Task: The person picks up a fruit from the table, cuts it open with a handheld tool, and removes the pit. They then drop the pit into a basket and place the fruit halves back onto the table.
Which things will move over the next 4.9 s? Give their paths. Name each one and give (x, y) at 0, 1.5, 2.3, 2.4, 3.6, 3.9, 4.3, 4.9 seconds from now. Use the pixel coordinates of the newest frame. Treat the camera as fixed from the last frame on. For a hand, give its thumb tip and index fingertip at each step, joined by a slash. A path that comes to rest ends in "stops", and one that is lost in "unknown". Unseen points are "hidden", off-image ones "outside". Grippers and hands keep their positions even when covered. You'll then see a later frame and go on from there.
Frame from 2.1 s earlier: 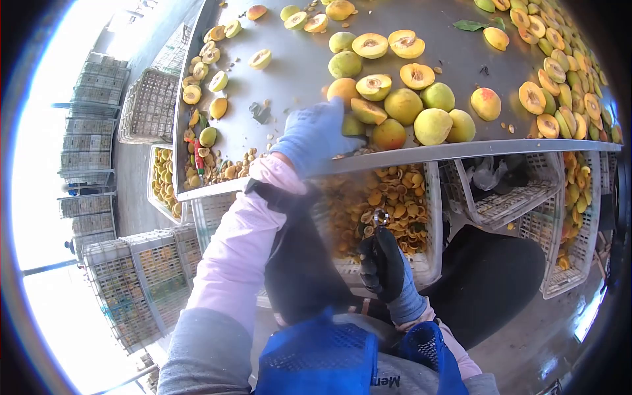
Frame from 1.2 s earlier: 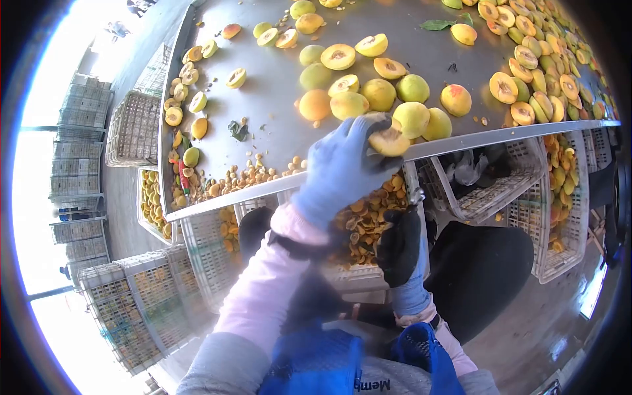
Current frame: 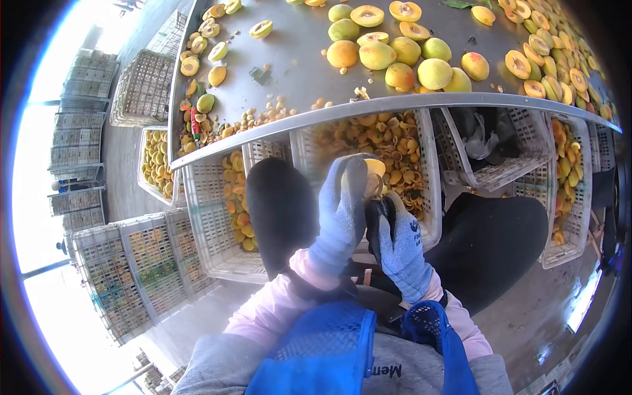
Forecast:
metal pitting tool with black handle: (380, 199) (366, 182) (364, 180) (364, 183) (377, 204) (371, 206) (370, 211) (368, 183)
orange peach half: (343, 54) (343, 54) (344, 169) (347, 174) (366, 184) (364, 186) (372, 190) hidden
left hand: (358, 165)/(369, 162) (321, 86)/(305, 66) (349, 159)/(352, 150) (350, 162)/(354, 154) (355, 165)/(364, 161) (355, 172)/(360, 165) (367, 174)/(370, 172) (265, 135)/(251, 117)
right hand: (374, 222)/(383, 200) (374, 185)/(356, 208) (372, 198)/(369, 180) (367, 201)/(369, 182) (375, 220)/(382, 203) (370, 222)/(375, 203) (366, 226)/(359, 221) (371, 191)/(361, 209)

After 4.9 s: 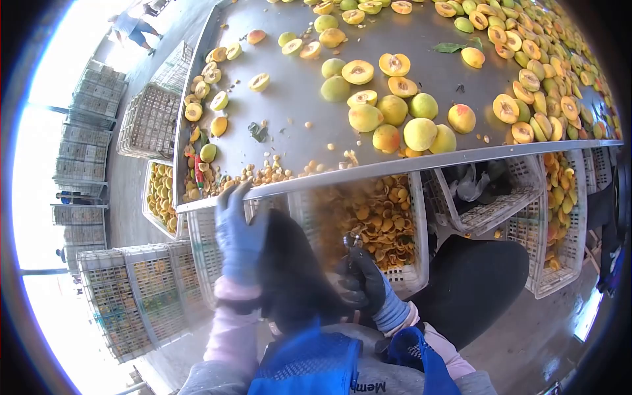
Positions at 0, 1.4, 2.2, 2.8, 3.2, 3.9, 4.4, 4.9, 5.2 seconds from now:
metal pitting tool with black handle: (353, 244) (356, 258) (347, 275) hidden hidden hidden (347, 284) (357, 251) (355, 241)
yellow-green blushed peach half: (365, 118) (349, 242) (352, 250) (334, 254) (344, 248) (341, 253) (334, 264) hidden hidden
left hand: (261, 200)/(248, 183) (333, 239)/(338, 227) (336, 240)/(346, 245) (321, 258)/(325, 250) (327, 248)/(339, 243) (336, 256)/(345, 243) (344, 267)/(327, 249) (217, 235)/(208, 229) (309, 122)/(291, 114)
right hand: (356, 251)/(345, 267) (351, 277)/(358, 256) (359, 267)/(348, 294) (331, 280)/(331, 302) (337, 284)/(331, 307) (343, 275)/(340, 298) (365, 276)/(352, 300) (366, 254)/(348, 273) (361, 247)/(346, 265)

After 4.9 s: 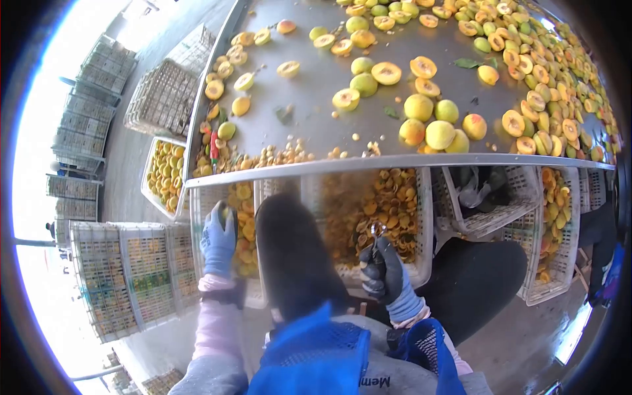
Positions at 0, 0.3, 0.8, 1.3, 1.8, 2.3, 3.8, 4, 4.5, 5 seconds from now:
metal pitting tool with black handle: (376, 235) (376, 225) (417, 195) (365, 235) (368, 244) (364, 251) hidden (404, 216) (380, 230) (386, 245)
pale green peach half: (346, 99) (346, 99) (394, 216) (360, 219) (363, 229) (366, 238) hidden hidden hidden hidden
large yellow-green peach half: (439, 134) (439, 134) (439, 134) (439, 134) (439, 134) (439, 134) hidden (417, 127) (371, 215) (389, 228)
left hand: (230, 212)/(220, 205) (346, 109)/(328, 100) (392, 232)/(414, 188) (348, 208)/(355, 204) (361, 221)/(364, 214) (367, 228)/(373, 229) (458, 142)/(448, 118) (421, 135)/(417, 118) (367, 207)/(371, 192) (389, 211)/(393, 205)
right hand: (384, 239)/(365, 256) (382, 230)/(364, 248) (412, 209)/(395, 209) (367, 253)/(373, 234) (368, 257)/(368, 243) (368, 256)/(356, 276) (393, 224)/(379, 240) (406, 224)/(388, 236) (378, 249)/(381, 239) (381, 253)/(371, 253)

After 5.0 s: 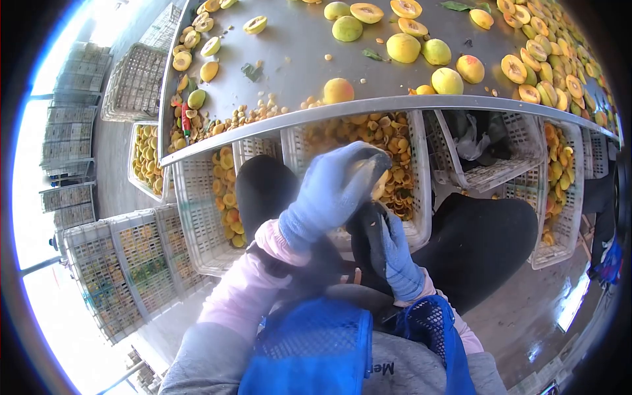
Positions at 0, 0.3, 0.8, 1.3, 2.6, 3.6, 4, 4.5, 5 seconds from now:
metal pitting tool with black handle: (374, 202) (366, 212) (360, 185) hidden (385, 182) (367, 215) (363, 202) (405, 178) (443, 157)
yellow-green peach half: (447, 82) (447, 82) (447, 82) (442, 77) (377, 163) (375, 190) (336, 189) hidden hidden
red-blushed yellow peach half: (470, 68) (470, 68) (470, 68) (470, 68) (470, 68) (470, 68) (470, 68) (470, 68) (460, 77)
left hand: (374, 161)/(380, 153) (377, 169)/(386, 173) (237, 133)/(219, 119) (449, 83)/(434, 56) (372, 162)/(368, 153) (371, 172)/(382, 176) (326, 170)/(335, 171) (429, 83)/(415, 60) (481, 84)/(466, 76)
right hand: (369, 213)/(358, 214) (381, 204)/(364, 236) (369, 192)/(353, 215) (410, 172)/(393, 184) (379, 204)/(386, 190) (378, 209)/(356, 236) (375, 200)/(366, 224) (353, 201)/(338, 217) (429, 174)/(417, 171)

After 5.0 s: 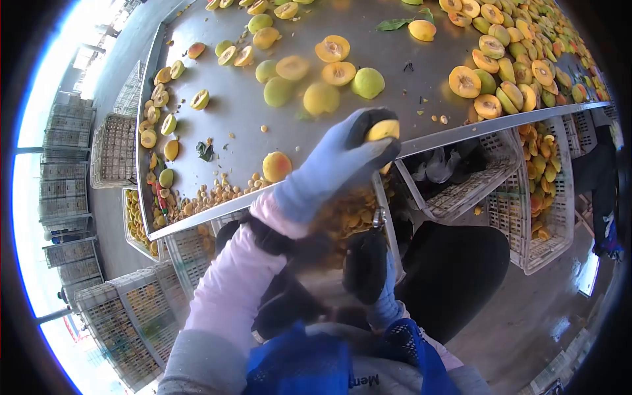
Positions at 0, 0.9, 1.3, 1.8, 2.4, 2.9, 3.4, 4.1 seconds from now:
metal pitting tool with black handle: (377, 221) (322, 272) (309, 282) (315, 287) (305, 253) (335, 235) (310, 269) (334, 254)
red-blushed yellow peach half: (383, 132) (312, 258) (305, 256) (308, 260) hidden hidden hidden hidden
orange-red peach half: (276, 166) (276, 166) (276, 166) (276, 166) (276, 166) (301, 225) (299, 256) (328, 250)
left hand: (398, 146)/(390, 129) (307, 262)/(316, 252) (308, 264)/(309, 249) (285, 247)/(312, 247) (269, 182)/(243, 170) (278, 223)/(303, 199) (280, 256)/(299, 237) (320, 260)/(324, 239)
right hand: (360, 246)/(353, 239) (320, 288)/(311, 285) (315, 282)/(303, 301) (329, 281)/(313, 313) (315, 258)/(305, 279) (330, 255)/(319, 255) (309, 293)/(308, 280) (321, 285)/(324, 268)

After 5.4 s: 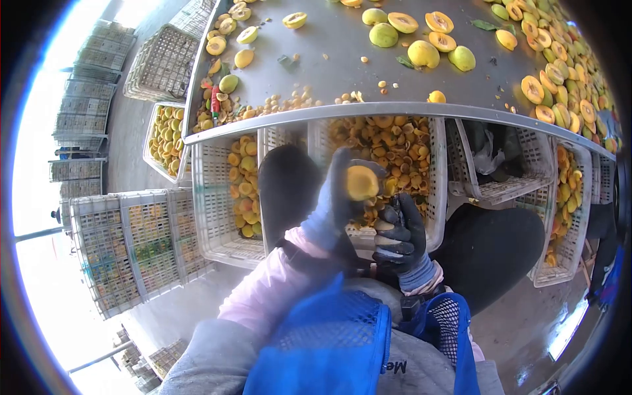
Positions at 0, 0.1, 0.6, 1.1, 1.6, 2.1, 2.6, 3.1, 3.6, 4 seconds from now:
metal pitting tool with black handle: (395, 202) (392, 204) (404, 147) (460, 44) outside outside (419, 23) (439, 93) (359, 187) (367, 187)
orange-red peach half: (361, 183) (328, 179) hidden hidden hidden hidden hidden hidden hidden hidden
green peach half: (383, 36) (383, 36) (383, 36) (383, 36) (383, 36) (383, 36) (368, 77) stops
orange peach half with pit: (402, 23) (402, 23) (402, 23) (402, 23) (402, 23) (402, 23) (424, 70) (420, 61) stops
orange peach half with pit: (438, 22) (438, 22) (438, 22) (438, 22) (438, 22) (438, 22) (450, 76) (449, 70) stops
orange peach half with pit: (441, 41) (441, 41) (441, 41) (441, 41) (441, 41) (441, 41) (430, 95) (426, 82) stops
bunch of yellow and green peach halves: hidden hidden outside outside outside (348, 6) (356, 54) stops
bunch of pale yellow peach halves: (231, 26) (231, 26) (231, 26) (231, 26) (248, 2) (299, 2) (293, 76) (277, 70) stops
large yellow-orange peach half: hidden hidden hidden hidden hidden hidden (334, 41) (370, 94) (351, 168) (360, 170)
left hand: (348, 162)/(366, 165) (337, 182)/(330, 156) (211, 201)/(206, 198) (215, 32)/(204, 31) outside outside (329, 43)/(338, 28) (368, 95)/(353, 85) (324, 161)/(342, 157) (338, 165)/(352, 158)
right hand: (407, 197)/(399, 221) (401, 195)/(388, 218) (407, 160)/(396, 178) (460, 56)/(465, 48) outside outside (426, 31)/(415, 14) (415, 124)/(423, 109) (361, 204)/(373, 184) (371, 209)/(374, 196)

